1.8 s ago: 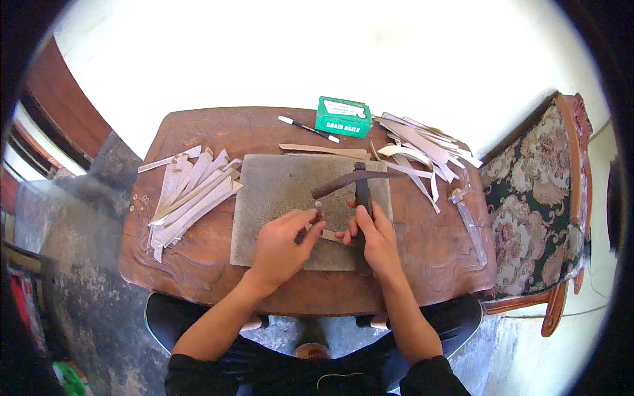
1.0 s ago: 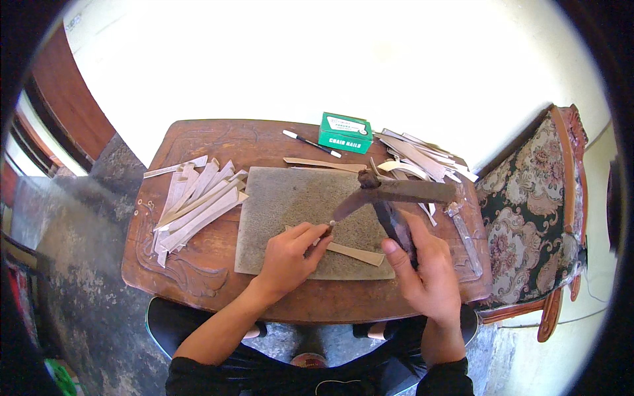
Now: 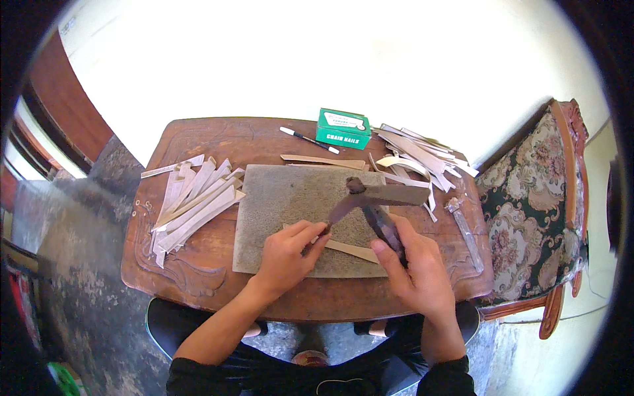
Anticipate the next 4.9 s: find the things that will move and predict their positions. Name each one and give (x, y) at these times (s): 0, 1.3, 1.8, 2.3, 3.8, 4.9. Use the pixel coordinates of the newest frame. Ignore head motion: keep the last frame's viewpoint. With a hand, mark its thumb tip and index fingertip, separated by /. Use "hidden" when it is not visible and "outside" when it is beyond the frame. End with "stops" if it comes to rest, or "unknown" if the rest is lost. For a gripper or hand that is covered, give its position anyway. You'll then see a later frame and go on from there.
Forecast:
right hand: (375, 246)/(384, 220) (364, 218)/(352, 217) (364, 218)/(352, 217) (372, 222)/(369, 216) (382, 249)/(392, 222) (367, 218)/(355, 215)

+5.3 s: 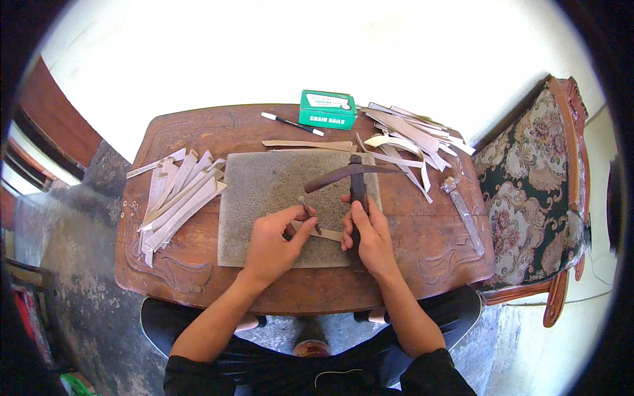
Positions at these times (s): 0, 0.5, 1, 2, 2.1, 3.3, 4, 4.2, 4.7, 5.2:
dark-handled cobbler's hammer: (358, 187) (359, 188) (384, 182) (375, 199) (378, 198) (360, 187) (359, 187) (361, 187) (389, 184) (375, 195)
small metal hole punch: (309, 215) (323, 217) (324, 218) (326, 221) (327, 222) (314, 215) (334, 224) stops
left hand: (314, 222)/(311, 214) (323, 230)/(318, 218) (325, 230)/(321, 218) (323, 234)/(322, 221) (323, 234)/(322, 221) (316, 222)/(316, 217) (329, 235)/(328, 221) stops
right hand: (355, 202)/(342, 200) (356, 203)/(343, 202) (384, 219)/(389, 189) (378, 242)/(386, 195) (377, 242)/(385, 196) (357, 201)/(350, 194) (355, 202)/(349, 195) (357, 203)/(352, 194) (389, 226)/(398, 185) (382, 238)/(390, 191)

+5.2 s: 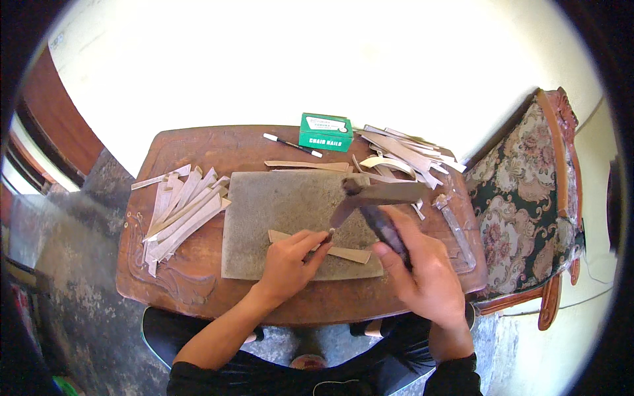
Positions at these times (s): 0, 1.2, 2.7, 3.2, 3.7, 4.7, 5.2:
dark-handled cobbler's hammer: (371, 212) (366, 202) (384, 201) (375, 219) (374, 220) (364, 205) (362, 205)
small metal hole punch: (329, 236) (316, 232) (333, 240) (333, 241) (333, 241) (323, 234) (323, 235)
right hand: (377, 250)/(384, 208) (363, 212)/(353, 211) (386, 229)/(390, 201) (386, 254)/(392, 211) (386, 252)/(393, 213) (361, 216)/(353, 213) (359, 217)/(352, 211)

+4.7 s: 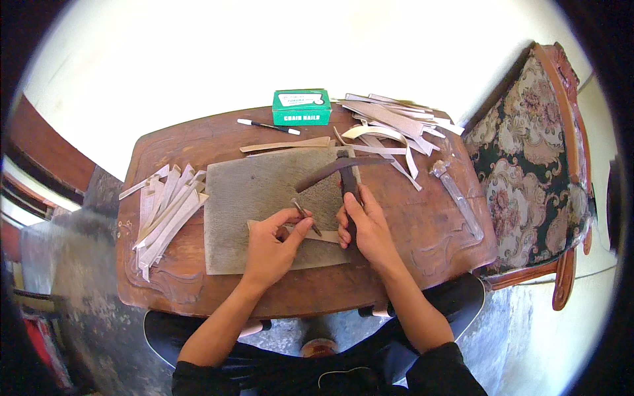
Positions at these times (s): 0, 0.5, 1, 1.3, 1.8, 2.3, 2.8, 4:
dark-handled cobbler's hammer: (349, 181) (346, 181) (345, 180) (348, 181) (375, 185) (371, 193) (369, 195) (353, 178)
small metal hole punch: (307, 217) (307, 219) (311, 220) (323, 222) (326, 222) (325, 222) (325, 221) (312, 219)
left hand: (308, 223)/(307, 218) (309, 225)/(307, 220) (313, 229)/(311, 220) (319, 234)/(317, 224) (323, 235)/(321, 223) (323, 234)/(321, 224) (323, 234)/(321, 223) (314, 226)/(313, 219)
right hand: (345, 194)/(338, 190) (344, 195)/(337, 188) (344, 195)/(337, 189) (346, 195)/(339, 187) (382, 228)/(383, 179) (375, 240)/(378, 187) (371, 240)/(373, 190) (350, 189)/(343, 185)

